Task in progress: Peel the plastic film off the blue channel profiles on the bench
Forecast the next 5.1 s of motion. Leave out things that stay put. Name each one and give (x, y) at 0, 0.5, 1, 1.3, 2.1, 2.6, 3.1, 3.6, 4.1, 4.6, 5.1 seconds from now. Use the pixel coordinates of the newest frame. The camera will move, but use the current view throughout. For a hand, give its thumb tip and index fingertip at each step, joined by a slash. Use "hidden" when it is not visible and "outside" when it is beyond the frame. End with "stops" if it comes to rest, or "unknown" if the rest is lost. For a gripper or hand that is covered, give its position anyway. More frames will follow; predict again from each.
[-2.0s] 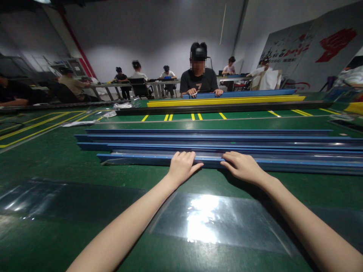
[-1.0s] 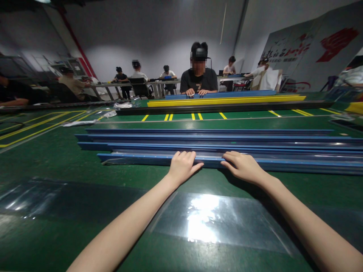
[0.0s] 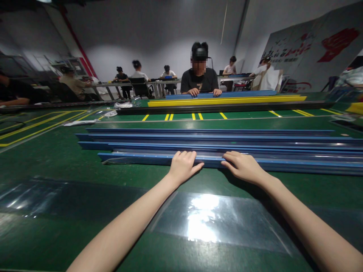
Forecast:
long blue channel profile: (233, 162) (233, 162) (233, 162) (232, 162) (233, 162) (232, 162) (233, 162) (234, 162) (238, 162) (247, 162) (247, 163)
right hand: (223, 162)/(224, 164) (223, 162)/(224, 164) (223, 162)/(225, 164) (222, 162)/(225, 164) (223, 162)/(225, 164) (222, 162)/(225, 164) (223, 162)/(223, 164) (217, 161)/(223, 164) (224, 161)/(229, 164) (236, 161)/(242, 163) (226, 163)/(231, 162)

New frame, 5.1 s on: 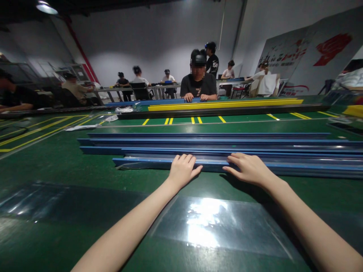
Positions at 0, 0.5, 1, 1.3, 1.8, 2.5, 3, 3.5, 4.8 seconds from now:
long blue channel profile: (245, 166) (244, 166) (245, 166) (245, 166) (249, 167) (254, 167) (254, 167) (255, 166) (243, 165)
left hand: (202, 166)/(195, 162) (202, 166)/(195, 162) (202, 167)/(195, 162) (201, 167)/(196, 163) (203, 169)/(202, 163) (202, 167)/(197, 163) (202, 166)/(197, 164) (197, 168)/(193, 163) (173, 166)/(169, 162)
right hand: (225, 167)/(229, 165) (221, 169)/(222, 164) (220, 168)/(220, 162) (217, 166)/(220, 165) (226, 164)/(229, 166) (229, 166)/(235, 166) (224, 167)/(230, 166) (221, 167)/(226, 168) (203, 166)/(205, 166)

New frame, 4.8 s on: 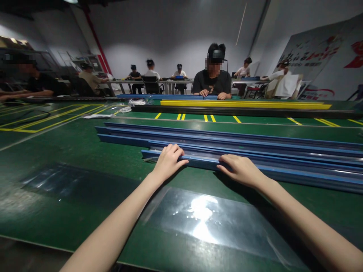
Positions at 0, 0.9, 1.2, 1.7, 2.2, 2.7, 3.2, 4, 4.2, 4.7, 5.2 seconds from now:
left hand: (187, 162)/(183, 157) (187, 162)/(183, 157) (185, 161)/(182, 157) (183, 160)/(177, 157) (183, 160)/(177, 157) (183, 158)/(178, 157) (183, 159)/(177, 157) (183, 161)/(172, 156) stops
right hand: (219, 166)/(220, 165) (195, 160)/(201, 161) stops

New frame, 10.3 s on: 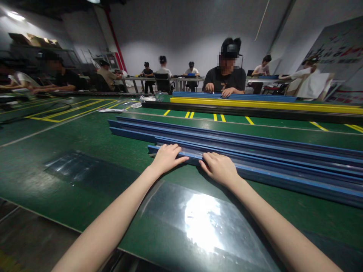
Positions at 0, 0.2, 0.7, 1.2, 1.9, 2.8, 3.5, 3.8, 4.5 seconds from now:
long blue channel profile: (273, 173) (273, 174) (276, 174) (293, 181) (296, 182) (272, 178) (254, 177) (250, 176) (237, 171)
left hand: (188, 158)/(179, 155) (188, 158)/(180, 154) (187, 159)/(180, 155) (211, 166)/(209, 160) (223, 167)/(216, 165) (223, 172)/(224, 164) (196, 162)/(199, 161) (193, 162)/(195, 161) (207, 163)/(209, 163)
right hand: (201, 161)/(205, 162) (202, 164)/(204, 162) (211, 168)/(210, 163) (242, 171)/(245, 172) (246, 171)/(248, 173) (235, 171)/(244, 171) (260, 176)/(269, 178) (262, 173)/(274, 180) (246, 172)/(253, 175)

